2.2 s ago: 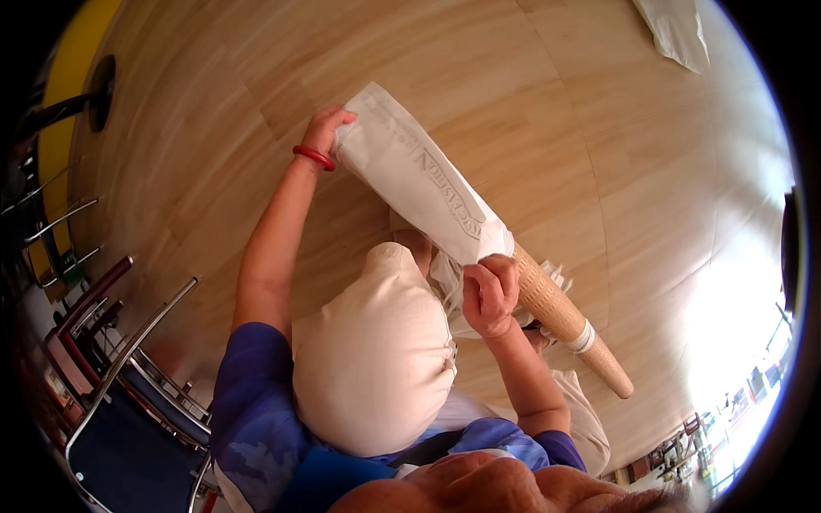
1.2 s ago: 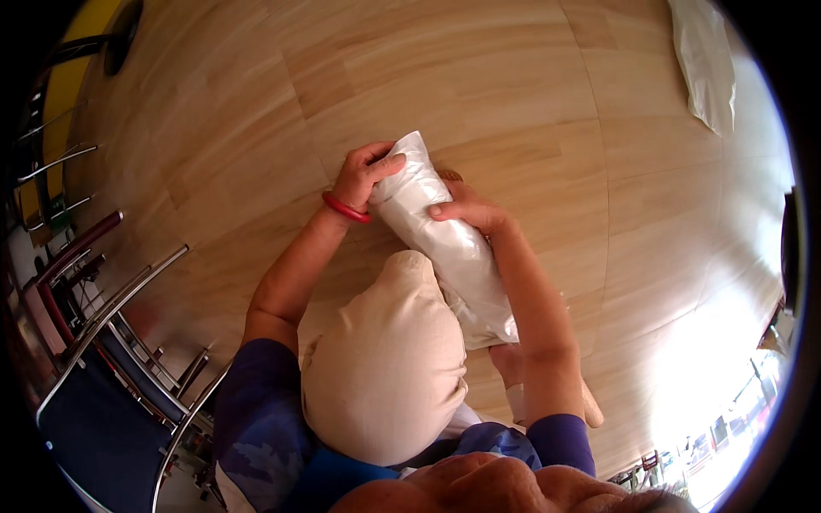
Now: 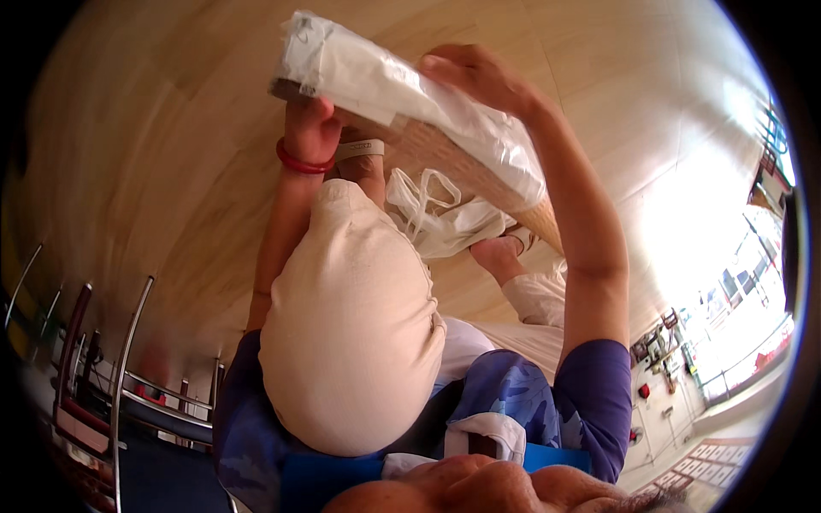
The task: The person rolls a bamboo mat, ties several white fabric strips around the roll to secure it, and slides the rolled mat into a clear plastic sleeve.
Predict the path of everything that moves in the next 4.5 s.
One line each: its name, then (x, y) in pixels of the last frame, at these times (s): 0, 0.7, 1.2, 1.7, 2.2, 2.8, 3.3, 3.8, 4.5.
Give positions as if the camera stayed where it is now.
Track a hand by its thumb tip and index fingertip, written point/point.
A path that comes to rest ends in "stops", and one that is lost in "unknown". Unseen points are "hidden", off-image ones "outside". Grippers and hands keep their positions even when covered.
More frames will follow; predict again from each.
rolled bamboo mat: (481, 186) (502, 183) (532, 200) (539, 204) (511, 199) (495, 183) (532, 230) (489, 195) (443, 122)
white and clear plastic sleeve: (410, 105) (441, 108) (463, 107) (394, 25) (374, 75) (356, 79) (376, 105) (357, 83) (379, 65)
white fabric strip: (434, 190) (432, 212) (724, 183) outside outside (466, 6) (424, 32) (421, 16) (436, 25)
left hand: (318, 105)/(329, 54) (324, 81)/(343, 42) (326, 84)/(337, 42) (328, 114)/(341, 39) (332, 122)/(338, 59) (347, 90)/(352, 42) (337, 149)/(343, 65) (337, 120)/(334, 57) (355, 59)/(349, 72)
right hand: (425, 70)/(430, 58) (445, 216)/(444, 212) (753, 146)/(741, 147) outside (381, 39)/(381, 35) (380, 23)/(382, 22) (437, 26)/(442, 27) (399, 27)/(410, 30) (362, 47)/(383, 25)

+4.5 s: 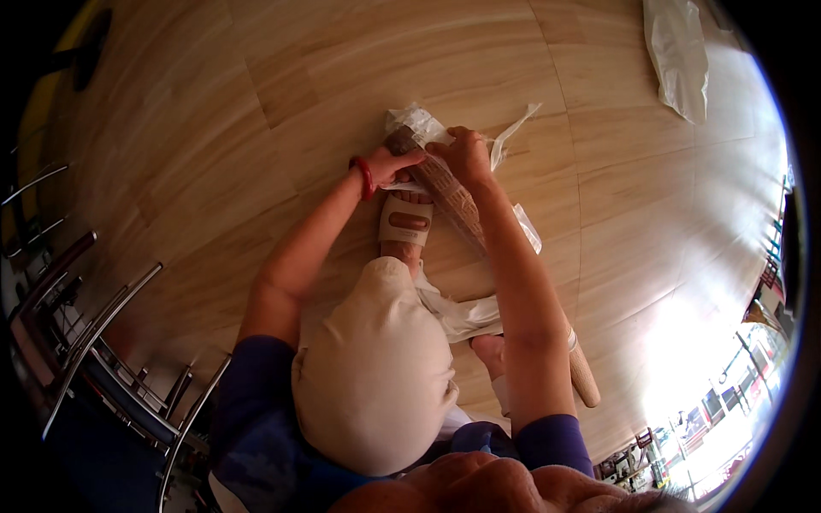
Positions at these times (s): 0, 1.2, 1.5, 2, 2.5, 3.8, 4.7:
rolled bamboo mat: (477, 233) (507, 250) stops
white and clear plastic sleeve: (455, 189) (489, 185) stops
white fabric strip: (494, 146) (468, 137) (528, 122) (465, 84) (447, 93) (445, 100) (446, 108)
left hand: (421, 156)/(412, 165) (454, 144)/(452, 138) (450, 143)/(446, 133) (446, 129)/(442, 138) (445, 131)/(443, 136) (418, 153)/(414, 150) (419, 144)/(424, 153)
right hand: (429, 148)/(451, 132) (474, 132)/(472, 132) (452, 132)/(452, 135) (537, 47)/(550, 45) (451, 117)/(449, 123) (450, 125)/(453, 128) (454, 126)/(459, 132)

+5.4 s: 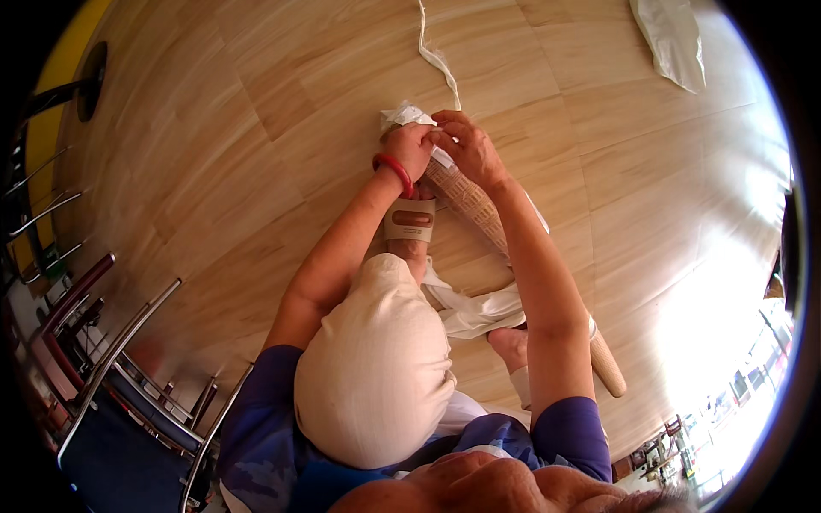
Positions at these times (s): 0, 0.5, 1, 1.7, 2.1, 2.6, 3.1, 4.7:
white fabric strip: (454, 95) (458, 99) (458, 104) (464, 101) (463, 103) (466, 104) (467, 105) (440, 144)
left hand: (432, 131)/(433, 130) (432, 130)/(430, 136) (427, 129)/(426, 130) (423, 123)/(417, 121) (424, 134)/(420, 127) (421, 137)/(419, 131) (420, 138)/(419, 132) (407, 173)/(403, 175)
right hand: (436, 136)/(436, 136) (448, 131)/(448, 127) (449, 148)/(450, 144) (434, 138)/(432, 128) (438, 131)/(438, 129) (437, 128)/(436, 131) (432, 131)/(430, 133) (456, 131)/(457, 127)

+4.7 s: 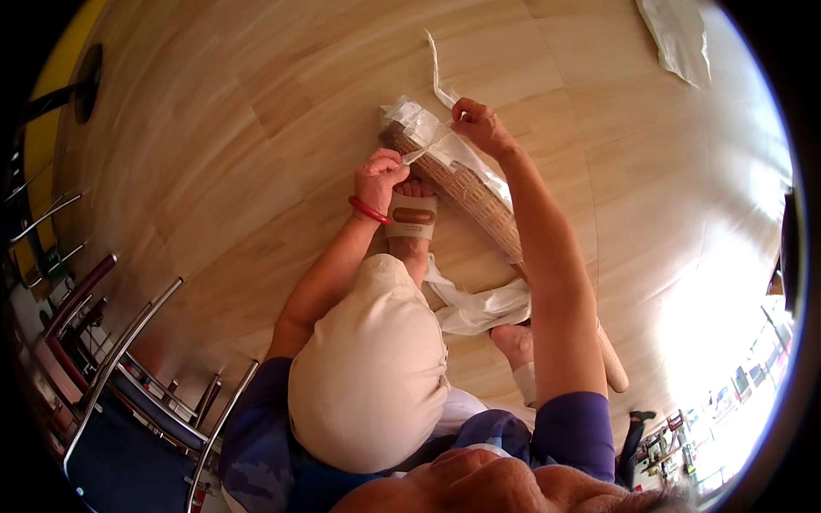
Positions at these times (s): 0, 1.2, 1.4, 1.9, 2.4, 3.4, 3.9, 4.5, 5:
rolled bamboo mat: (508, 237) (581, 278) (566, 275) (556, 266) (540, 260) (535, 294) (530, 297) (543, 286) (544, 264)
white and clear plastic sleeve: (470, 164) (472, 163) (470, 168) (478, 171) (477, 179) (448, 228) (449, 235) (467, 207) (484, 190)
white fabric strip: (439, 139) (406, 147) (406, 147) (406, 147) (502, 179) (469, 185) (464, 188) (431, 244) (456, 220)
left hand: (405, 169)/(402, 171) (362, 131)/(378, 127) (370, 128)/(384, 127) (411, 105)/(393, 86) (464, 149)/(450, 140) (444, 199)/(436, 198) (437, 208)/(430, 212) (458, 178)/(446, 177) (468, 135)/(468, 129)
right hand: (454, 125)/(455, 121) (469, 178)/(476, 169) (473, 199)/(485, 178) (447, 242)/(448, 229) (459, 224)/(466, 211) (484, 229)/(467, 205) (486, 230)/(462, 209) (457, 219)/(446, 232) (456, 235)/(454, 257)

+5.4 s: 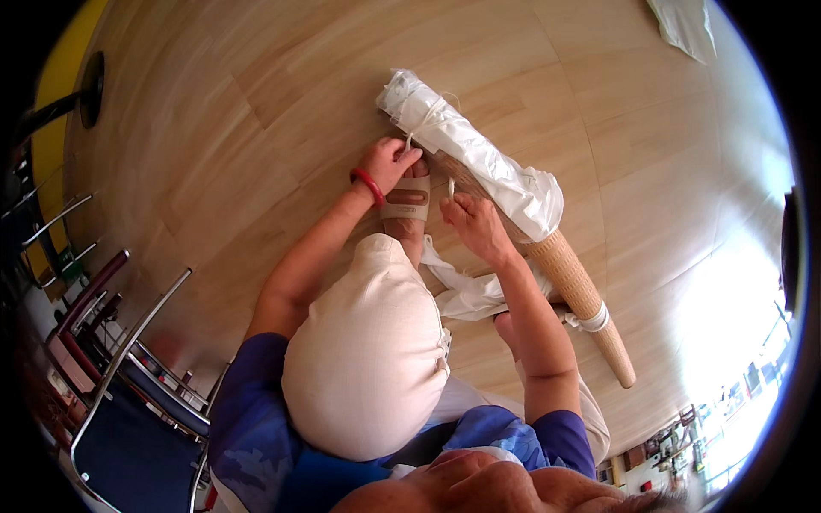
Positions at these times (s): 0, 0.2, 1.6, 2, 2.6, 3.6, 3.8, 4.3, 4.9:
white fabric strip: (427, 126) (429, 131) (437, 123) (435, 129) (440, 144) (435, 140) (438, 140) (446, 145) (447, 152)
left hand: (414, 150)/(404, 151) (422, 152)/(416, 152) (448, 122)/(446, 131) (441, 131)/(438, 131) (436, 125)/(433, 121) (455, 107)/(441, 126) (464, 104)/(444, 117) (441, 156)/(440, 149) (437, 154)/(439, 155)
right hand: (448, 205)/(456, 220) (451, 201)/(457, 212) (450, 136)/(449, 140) (443, 143)/(445, 142) (452, 147)/(457, 149) (437, 174)/(441, 176) (434, 173)/(443, 174) (444, 153)/(442, 159) (456, 154)/(457, 154)

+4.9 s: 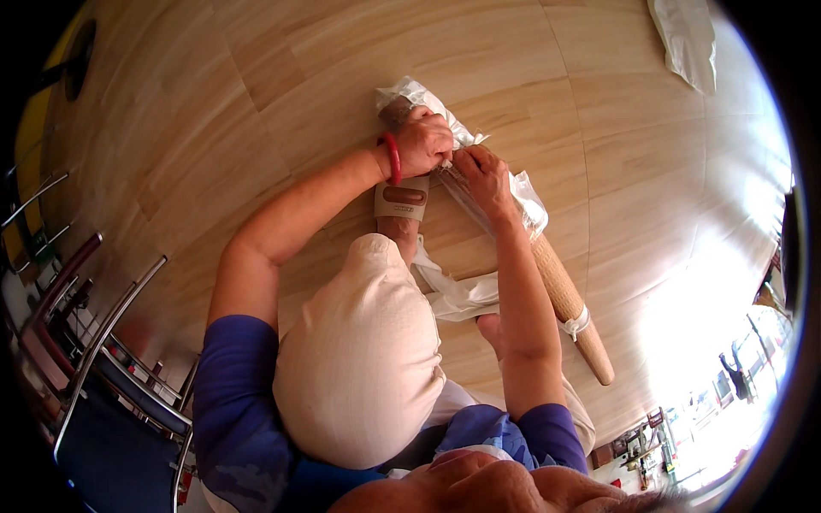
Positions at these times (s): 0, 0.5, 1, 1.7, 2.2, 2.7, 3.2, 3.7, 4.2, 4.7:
rolled bamboo mat: (535, 244) (535, 244) (535, 244) (535, 244) (535, 244) (535, 244) (543, 250) (550, 249) (557, 252) (526, 282)
white and clear plastic sleeve: (468, 144) (468, 144) (468, 144) (468, 144) (468, 144) (468, 144) (468, 144) (527, 186) (475, 143) (413, 168)
white fabric strip: (453, 154) (450, 155) (446, 157) (442, 147) (440, 144) (437, 138) stops
left hand: (442, 155)/(444, 156) (442, 149)/(438, 141) (437, 145)/(437, 141) (442, 135)/(445, 135) (432, 145)/(434, 143) (433, 193)/(431, 191) (434, 213)/(433, 208) (453, 212)/(459, 209) (433, 155)/(457, 153) (423, 170)/(443, 169)
right hand: (461, 157)/(461, 157) (457, 175)/(458, 177) (461, 161)/(461, 158) (453, 145)/(452, 135) (460, 137)/(463, 135) (533, 198)/(535, 200) (558, 235)/(558, 235) (517, 263)/(536, 227) (510, 255)/(538, 224) (488, 210)/(497, 193)

